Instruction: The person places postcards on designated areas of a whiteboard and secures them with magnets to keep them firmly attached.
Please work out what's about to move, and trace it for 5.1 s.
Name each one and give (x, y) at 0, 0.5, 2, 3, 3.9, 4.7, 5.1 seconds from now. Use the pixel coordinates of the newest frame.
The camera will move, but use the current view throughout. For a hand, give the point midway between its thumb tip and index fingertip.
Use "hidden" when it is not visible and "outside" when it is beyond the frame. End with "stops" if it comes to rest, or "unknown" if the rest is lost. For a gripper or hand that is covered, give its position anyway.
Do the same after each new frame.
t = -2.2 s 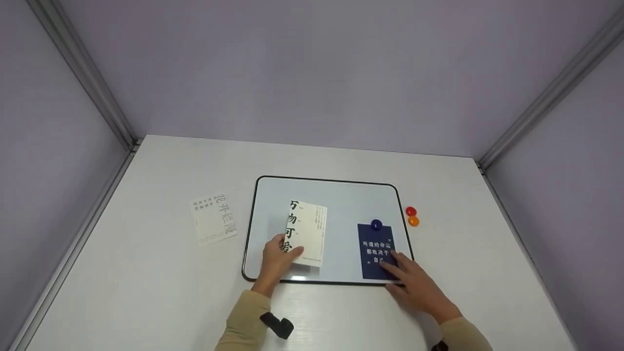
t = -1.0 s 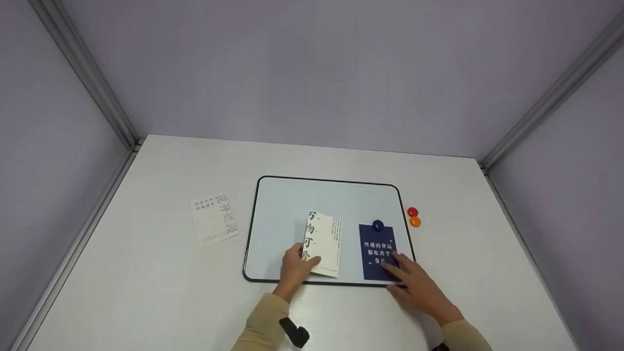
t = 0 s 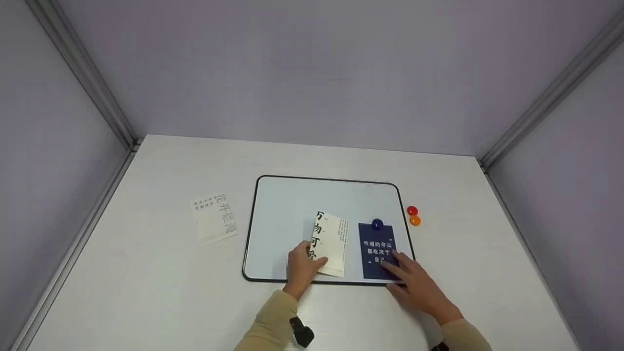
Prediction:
left hand: (322, 251) (324, 251) (325, 254) (322, 253) (331, 267) stops
right hand: (384, 271) (384, 271) (384, 272) (383, 271) (384, 270) (394, 257) (398, 251)

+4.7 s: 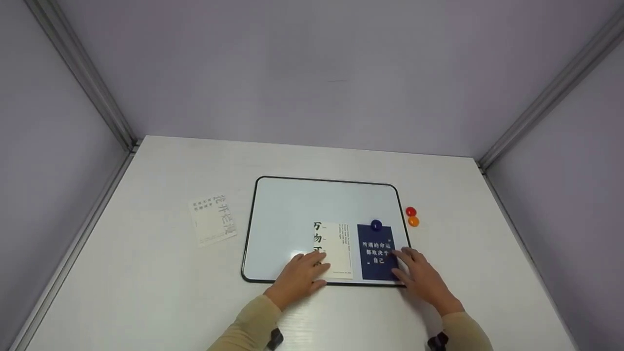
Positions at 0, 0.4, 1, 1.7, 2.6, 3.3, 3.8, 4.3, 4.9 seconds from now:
right hand: (392, 257) (397, 252) (401, 241) (411, 231) (417, 224) (415, 221) stops

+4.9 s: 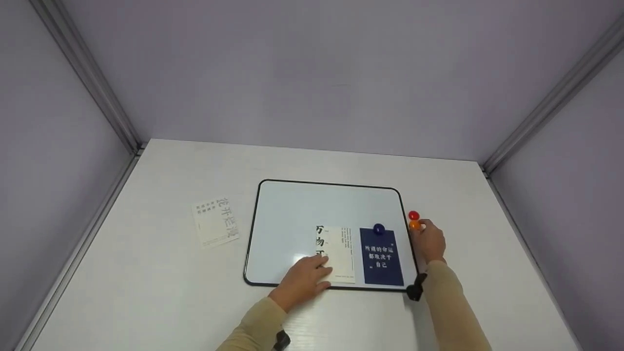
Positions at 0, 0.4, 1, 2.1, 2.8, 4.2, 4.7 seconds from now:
round orange magnet: (414, 225) (415, 224) (411, 221) (397, 217) (386, 215) (369, 214) (362, 215)
right hand: (416, 223) (416, 222) (412, 221) (398, 217) (387, 216) (370, 215) (363, 215)

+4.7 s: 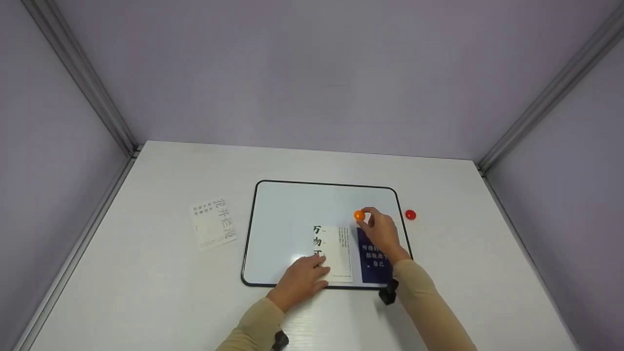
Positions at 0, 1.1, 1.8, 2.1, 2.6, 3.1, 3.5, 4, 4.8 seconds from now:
round orange magnet: (359, 214) (347, 216) (339, 218) (338, 220) (335, 223) (332, 223) stops
right hand: (360, 215) (347, 215) (341, 218) (339, 220) (336, 221) stops

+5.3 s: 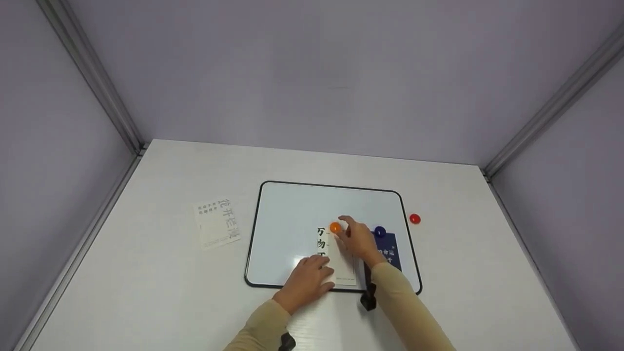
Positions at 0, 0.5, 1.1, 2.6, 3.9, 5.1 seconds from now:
left hand: (333, 275) (334, 274) (330, 270) (309, 256) (283, 247) (249, 236)
right hand: (339, 224) (342, 225) (344, 239) (371, 260) (376, 269) (377, 270)

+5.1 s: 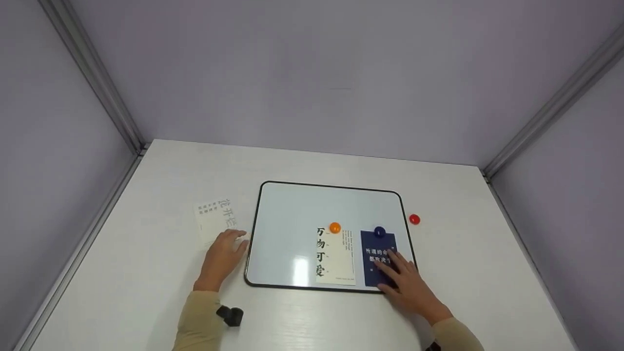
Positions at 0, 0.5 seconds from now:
left hand: (249, 235) (236, 234)

